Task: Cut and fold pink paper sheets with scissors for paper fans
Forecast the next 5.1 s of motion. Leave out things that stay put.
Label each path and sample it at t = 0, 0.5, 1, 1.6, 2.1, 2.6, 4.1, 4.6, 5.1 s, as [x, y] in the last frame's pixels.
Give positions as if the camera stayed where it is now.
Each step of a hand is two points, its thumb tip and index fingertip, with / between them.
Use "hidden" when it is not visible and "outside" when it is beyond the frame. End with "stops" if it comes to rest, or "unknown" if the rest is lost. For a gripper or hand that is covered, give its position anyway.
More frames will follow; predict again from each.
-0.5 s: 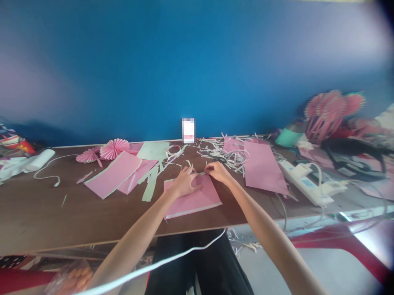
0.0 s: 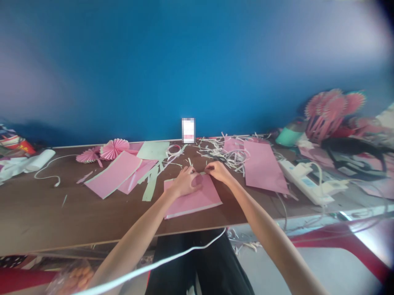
pink paper sheet with pale green edges: [193, 196] [193, 196] [193, 196] [193, 196] [192, 196] [189, 197] [183, 194] stops
left hand: [203, 187]/[201, 177] [203, 186]/[201, 176] [203, 186]/[202, 176] [201, 184]/[205, 178] [201, 184]/[202, 176] [198, 175]/[199, 174] [186, 161]/[186, 165] stops

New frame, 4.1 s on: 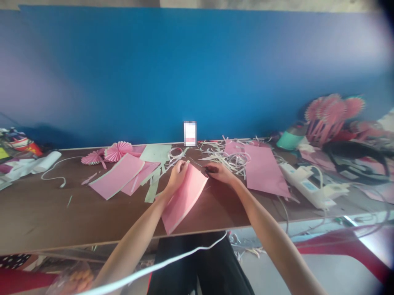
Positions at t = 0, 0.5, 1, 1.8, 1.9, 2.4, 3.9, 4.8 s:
pink paper sheet with pale green edges: [185, 196] [185, 196] [185, 196] [185, 196] [185, 195] [185, 195] [189, 192] [202, 187]

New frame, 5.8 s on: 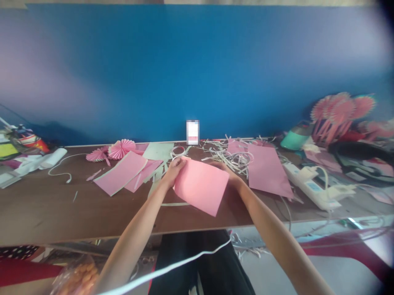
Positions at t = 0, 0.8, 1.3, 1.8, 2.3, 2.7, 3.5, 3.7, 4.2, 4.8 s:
pink paper sheet with pale green edges: [201, 186] [203, 192] [202, 193] [202, 195] [200, 198] stops
left hand: [186, 161]/[189, 161] [190, 165]/[189, 169] [191, 166]/[191, 170] [191, 166]/[193, 169] [192, 166]/[194, 170] stops

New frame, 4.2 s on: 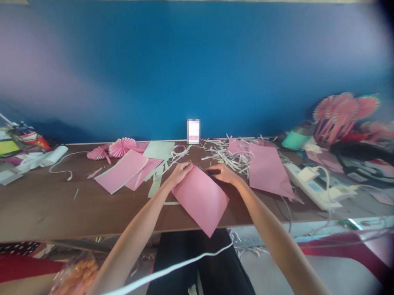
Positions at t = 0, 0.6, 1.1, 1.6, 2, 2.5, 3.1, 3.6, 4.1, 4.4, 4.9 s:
pink paper sheet with pale green edges: [201, 198] [201, 197] [201, 193] [201, 193] [200, 192] [199, 186] [185, 144] [210, 167] [210, 167] [209, 170] [210, 173]
small black scissors: [213, 171] [214, 170] [214, 170] [214, 170] [215, 169] [215, 165] [222, 162] hidden hidden hidden hidden
left hand: [193, 165]/[193, 171] [193, 165]/[193, 171] [191, 163]/[192, 169] [194, 168]/[190, 170] [193, 167]/[193, 166] [189, 164]/[192, 163] [179, 160]/[180, 153] [209, 187]/[214, 186] [209, 187]/[212, 186] [211, 191]/[218, 188] [189, 161]/[192, 160]
right hand: [211, 176]/[204, 170] [211, 175]/[205, 168] [213, 175]/[205, 169] [210, 174]/[206, 169] [211, 174]/[206, 169] [211, 169]/[209, 161] [222, 163]/[220, 158] [223, 163]/[221, 161] [224, 160]/[220, 159] stops

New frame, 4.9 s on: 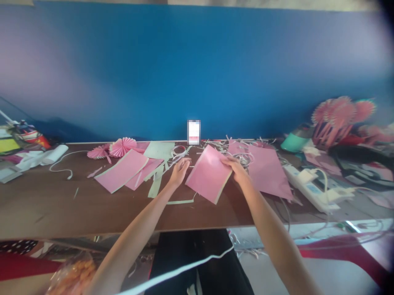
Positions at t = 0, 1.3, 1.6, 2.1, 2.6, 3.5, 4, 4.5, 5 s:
pink paper sheet with pale green edges: [209, 174] [201, 200] [197, 204] [201, 206] stops
left hand: [189, 161]/[192, 161] [192, 167]/[189, 173] [194, 169]/[194, 174] [202, 178]/[201, 173] [201, 179]/[201, 178] stops
right hand: [222, 160]/[222, 158] [206, 170]/[202, 167] [208, 176]/[204, 174] [214, 177]/[209, 176] [208, 176]/[203, 173] [206, 175]/[199, 171] [209, 176]/[198, 170] [209, 176]/[198, 169] [209, 175]/[199, 167]

